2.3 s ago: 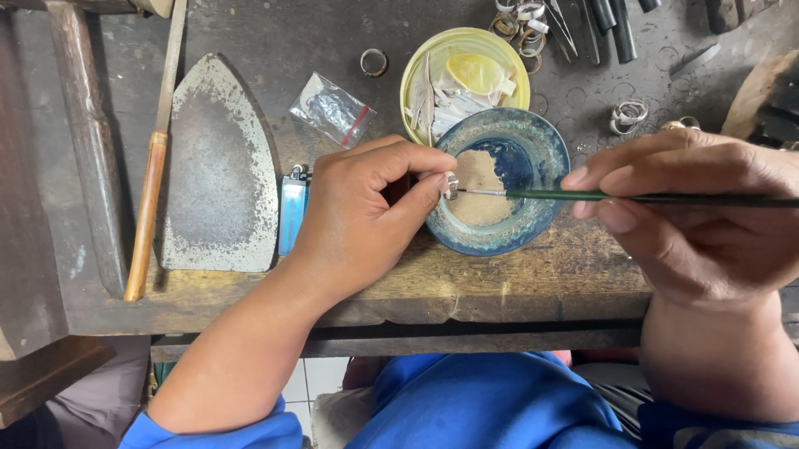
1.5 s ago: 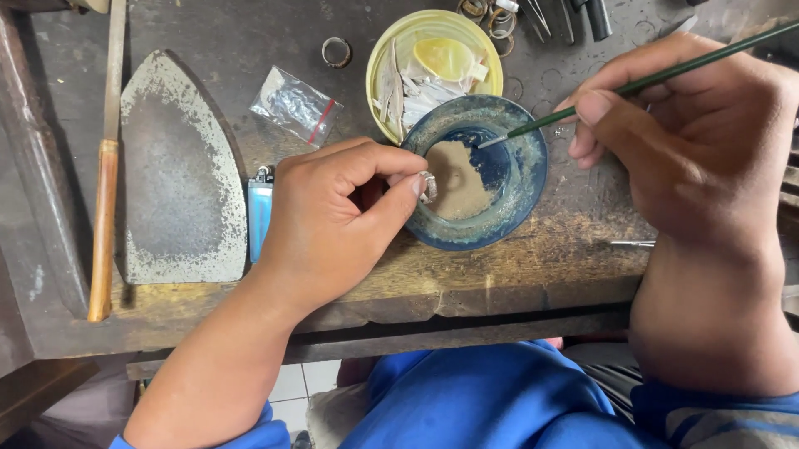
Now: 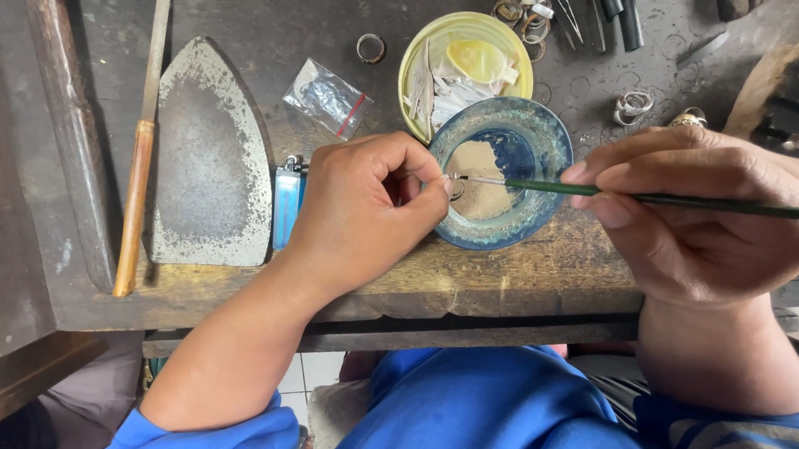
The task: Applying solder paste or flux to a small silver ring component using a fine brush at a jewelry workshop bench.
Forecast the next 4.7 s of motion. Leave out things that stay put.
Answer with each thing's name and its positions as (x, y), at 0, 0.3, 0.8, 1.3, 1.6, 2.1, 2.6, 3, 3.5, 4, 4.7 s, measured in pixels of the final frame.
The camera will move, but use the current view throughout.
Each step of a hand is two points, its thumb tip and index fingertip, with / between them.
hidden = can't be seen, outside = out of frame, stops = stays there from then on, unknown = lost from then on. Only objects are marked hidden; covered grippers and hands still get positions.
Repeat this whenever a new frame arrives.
fine green-handled brush: (637, 197) (634, 200) (633, 202) (634, 205) (669, 109) (664, 103) (642, 189) (641, 191) (635, 202) (639, 200) (670, 97)
left hand: (433, 189)/(434, 196) (432, 191)/(433, 194) (433, 191)/(434, 194) (434, 191)/(436, 194) (448, 186)/(452, 186) (449, 181)/(457, 175) (450, 186)/(461, 173) (448, 186)/(463, 173) (451, 185)/(462, 175) (446, 185)/(460, 175) (441, 190)/(451, 193)
right hand: (600, 194)/(615, 173) (603, 196)/(612, 175) (600, 195)/(610, 175) (603, 201)/(610, 177) (627, 99)/(616, 115) (603, 103)/(608, 113) (633, 193)/(639, 171) (628, 192)/(640, 171) (618, 203)/(628, 186) (632, 208)/(639, 182) (606, 100)/(609, 109)

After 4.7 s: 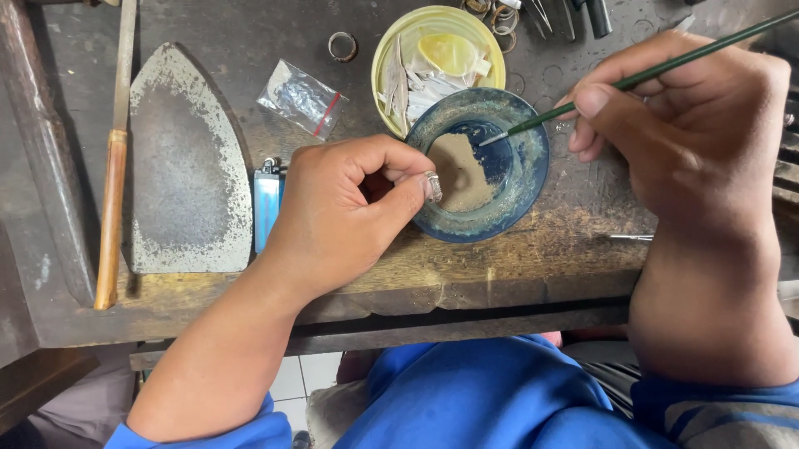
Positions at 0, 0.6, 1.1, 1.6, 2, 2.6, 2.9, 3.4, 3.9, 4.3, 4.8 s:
fine green-handled brush: (637, 80) (632, 135) (609, 174) (611, 172) (634, 85) (628, 91) (633, 96) (610, 183) (604, 186) (610, 181) (639, 100)
right hand: (575, 86)/(579, 95) (649, 130)/(651, 111) (589, 179)/(599, 150) (598, 177)/(603, 148) (586, 84)/(590, 98) (574, 89)/(580, 102) (594, 94)/(602, 93) (605, 190)/(606, 156) (597, 191)/(598, 163) (606, 187)/(602, 163) (583, 99)/(589, 113)

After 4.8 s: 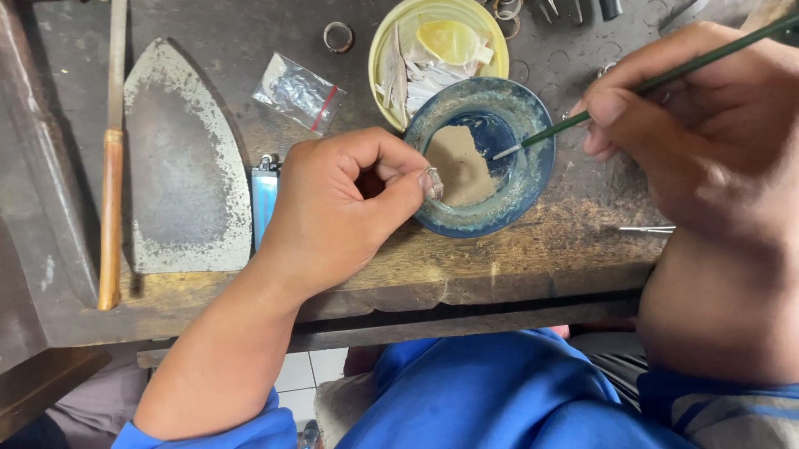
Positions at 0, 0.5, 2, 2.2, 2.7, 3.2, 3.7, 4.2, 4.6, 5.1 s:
small silver ring: (433, 183) (433, 185) (430, 178) (428, 181) (428, 175) (428, 174) (430, 168) (420, 166) (428, 177) (431, 178)
fine green-handled brush: (649, 86) (638, 83) (653, 125) (648, 101) (652, 102) (654, 99) (775, 204) (610, 38) (601, 36) (589, 42)
left hand: (420, 180)/(425, 191) (420, 179)/(425, 192) (415, 174)/(420, 188) (415, 177)/(417, 191) (416, 172)/(417, 187) (417, 169)/(428, 176) (411, 170)/(424, 181) (412, 164)/(413, 178) (422, 175)/(420, 190) (429, 177)/(424, 191)
right hand: (588, 87)/(595, 101) (586, 93)/(586, 97) (598, 144)/(593, 129) (564, 136)/(576, 143) (571, 124)/(585, 138) (566, 120)/(576, 133) outside outside/(602, 27) (580, 14)/(588, 29) (569, 23)/(572, 35)

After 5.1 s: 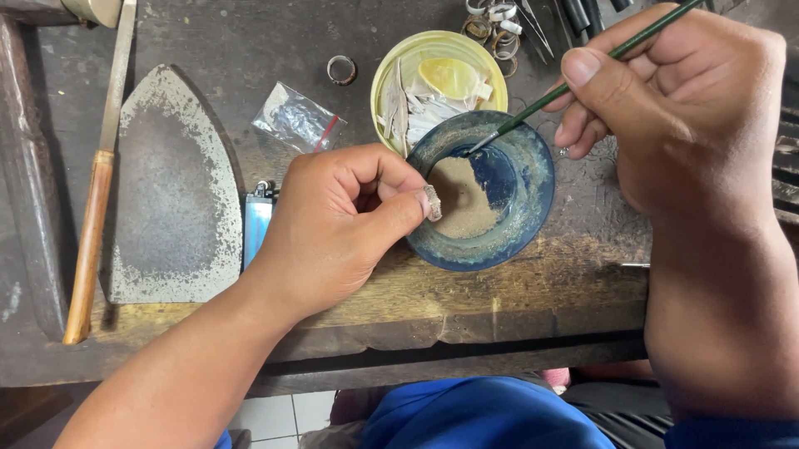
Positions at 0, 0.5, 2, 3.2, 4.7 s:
small silver ring: (432, 203) (432, 203) (421, 187) stops
fine green-handled brush: (587, 76) (588, 78) (614, 68) (634, 92) (626, 177)
left hand: (429, 202)/(424, 217) (428, 202)/(422, 216) (415, 187)/(402, 208) stops
right hand: (568, 58)/(571, 70) (571, 55)/(573, 70) (583, 53)/(591, 75) (606, 83)/(603, 96) (600, 173)/(584, 167)

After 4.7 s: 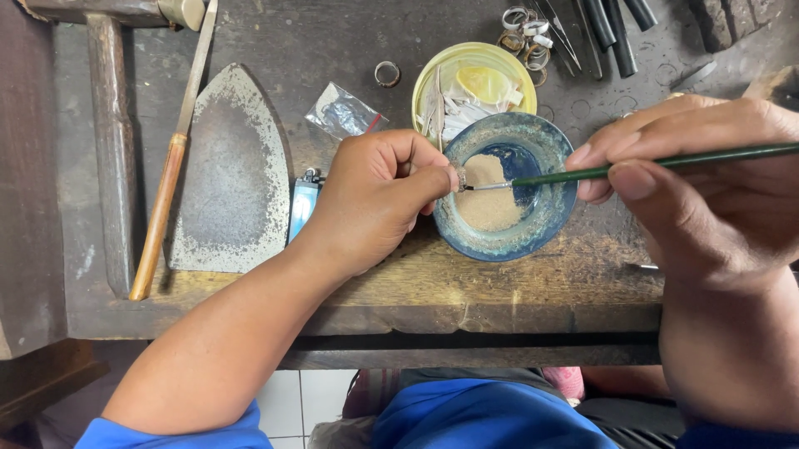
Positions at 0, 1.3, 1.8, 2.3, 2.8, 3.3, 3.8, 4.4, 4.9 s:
fine green-handled brush: (643, 166) (617, 94) (660, 97) (643, 162) (636, 169) (633, 173) (652, 102) (618, 95) (654, 98)
left hand: (452, 175)/(436, 196) (443, 186)/(426, 199) (438, 184)/(417, 200) (441, 176)/(417, 198) (440, 176)/(419, 199) (441, 176)/(420, 199) (454, 176)/(442, 200) (470, 183)/(473, 190) (469, 174)/(472, 191)
right hand: (620, 161)/(605, 158) (602, 76)/(600, 92) (636, 91)/(631, 93) (630, 163)/(620, 150) (618, 166)/(615, 157) (616, 169)/(617, 159) (642, 88)/(625, 94) (603, 84)/(600, 99) (627, 89)/(615, 98)

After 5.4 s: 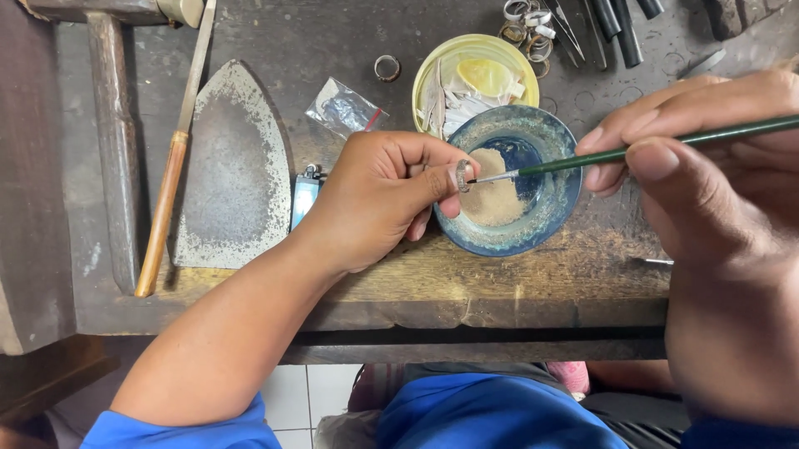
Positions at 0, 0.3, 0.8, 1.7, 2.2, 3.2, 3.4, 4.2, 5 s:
small silver ring: (463, 176) (464, 176) (465, 175) (465, 175) (466, 174) (469, 176) (472, 184) (469, 198) (491, 174)
fine green-handled brush: (639, 151) (636, 148) (638, 161) (638, 158) (644, 160) (669, 154) (699, 154) (520, 231) (551, 165)
left hand: (471, 169)/(477, 181) (466, 171)/(476, 181) (469, 173)/(473, 187) (458, 175)/(463, 185) (455, 173)/(460, 186) (460, 172)/(467, 186) (470, 176)/(474, 180) (470, 193)/(473, 196) (474, 181)/(482, 165)
right hand: (647, 154)/(634, 133) (645, 150)/(648, 127) (635, 164)/(640, 139) (646, 159)/(644, 140) (648, 153)/(640, 148) (736, 142)/(693, 131) outside/(689, 140) (497, 200)/(478, 189) (506, 182)/(509, 151)

